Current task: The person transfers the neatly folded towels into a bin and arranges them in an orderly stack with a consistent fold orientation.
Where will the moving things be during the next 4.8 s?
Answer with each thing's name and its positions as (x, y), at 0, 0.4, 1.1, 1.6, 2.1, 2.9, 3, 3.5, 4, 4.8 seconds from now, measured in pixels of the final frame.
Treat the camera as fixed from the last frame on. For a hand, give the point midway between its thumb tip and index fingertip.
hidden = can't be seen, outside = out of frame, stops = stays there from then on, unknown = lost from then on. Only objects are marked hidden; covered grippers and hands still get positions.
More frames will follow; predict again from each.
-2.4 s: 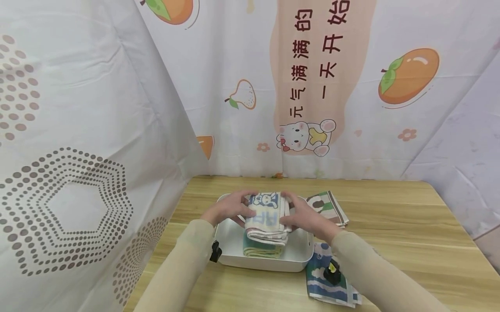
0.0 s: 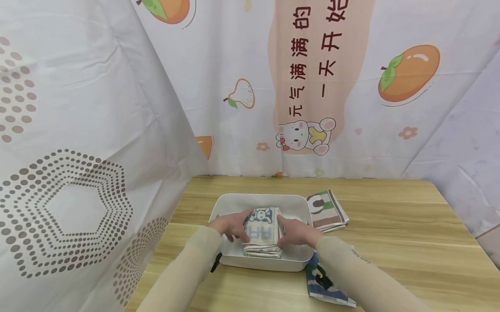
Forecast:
left hand: (251, 227) (248, 222) (228, 197) (211, 201) (212, 211) stops
right hand: (276, 232) (277, 228) (291, 210) (318, 208) (344, 228) (351, 245) (352, 245) (350, 251) (349, 253) (348, 258)

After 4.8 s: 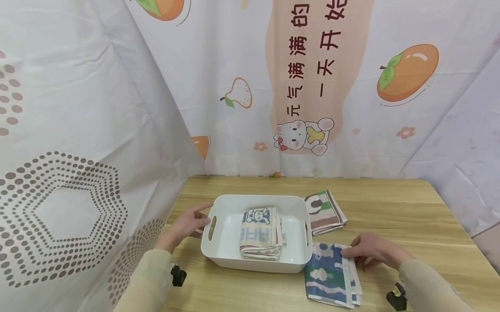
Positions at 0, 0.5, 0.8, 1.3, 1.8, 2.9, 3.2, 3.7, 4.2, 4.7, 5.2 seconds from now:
blue and green patterned towel: (333, 274) (333, 274) (333, 274) (333, 274) (334, 274) (342, 259) (345, 252) (349, 240) (348, 225) (342, 215) (333, 212)
left hand: (208, 214) (208, 214) (208, 214) (208, 213) (208, 213) (208, 213) (208, 213) (207, 208) (218, 197) (241, 195) (263, 197)
right hand: (347, 259) (347, 260) (345, 258) (343, 257) (345, 257) (352, 241) (355, 233) (358, 219) (361, 203) (358, 193) (349, 188)

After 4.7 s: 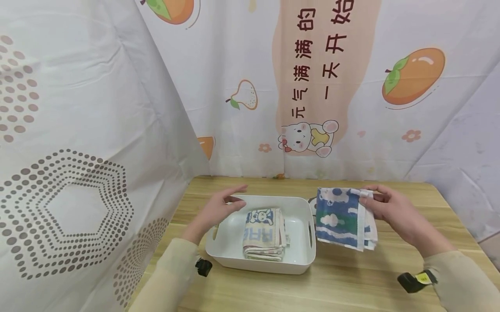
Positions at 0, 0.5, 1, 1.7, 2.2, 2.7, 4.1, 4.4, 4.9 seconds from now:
blue and green patterned towel: (345, 218) (336, 214) (326, 211) (319, 209) (315, 209) (305, 202) (292, 195) (287, 197) (282, 199)
left hand: (245, 195) (267, 198) (286, 200) (295, 203) (296, 203) (289, 194) (276, 191) (272, 192) (267, 193)
right hand: (362, 196) (353, 191) (341, 189) (333, 188) (330, 188) (331, 182) (307, 194) (302, 195) (296, 196)

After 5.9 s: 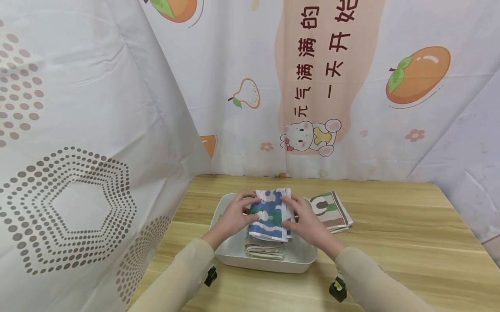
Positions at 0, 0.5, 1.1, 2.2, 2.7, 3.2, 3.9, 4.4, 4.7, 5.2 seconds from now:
blue and green patterned towel: (270, 214) (267, 219) (264, 224) (265, 228) stops
left hand: (259, 209) (257, 215) (255, 221) (255, 226) (256, 227) (252, 223) (224, 196) (210, 194) (209, 198) (213, 209)
right hand: (280, 212) (277, 217) (273, 223) (277, 225) (279, 228) (281, 228) (308, 205) (324, 204) (329, 205) (339, 209)

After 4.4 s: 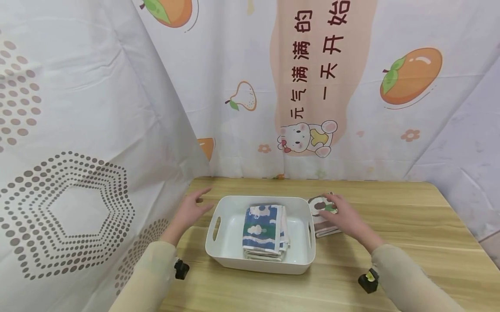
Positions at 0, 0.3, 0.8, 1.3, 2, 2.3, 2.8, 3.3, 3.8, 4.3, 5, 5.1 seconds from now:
white towel with brown and green stripes: (323, 214) (323, 214) (323, 214) (328, 213) (326, 211) (326, 212) (326, 214) (329, 217) (335, 218) (344, 215) (342, 196) (341, 194)
left hand: (208, 197) (207, 200) (211, 211) (212, 214) (213, 216) (214, 216) (214, 216) (214, 216) (215, 217) (219, 218) (219, 208) (220, 205)
right hand: (321, 205) (327, 206) (336, 210) (338, 216) (331, 217) (331, 218) (334, 222) (340, 225) (347, 224) (354, 218) (357, 199) (357, 197)

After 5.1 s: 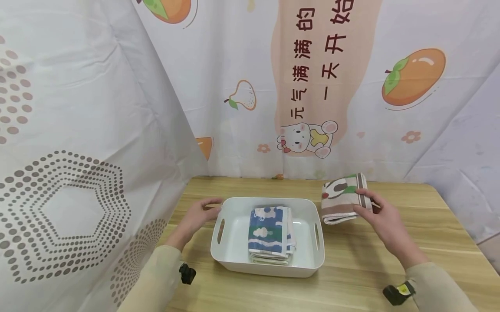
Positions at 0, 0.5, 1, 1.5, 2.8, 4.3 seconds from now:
white towel with brown and green stripes: (345, 198) (336, 191) (316, 191) (304, 195) (283, 208) hidden
left hand: (218, 205) (237, 197) (264, 196) (277, 194) (269, 203) unknown
right hand: (357, 199) (348, 193) (329, 192) (315, 196) (302, 199) unknown

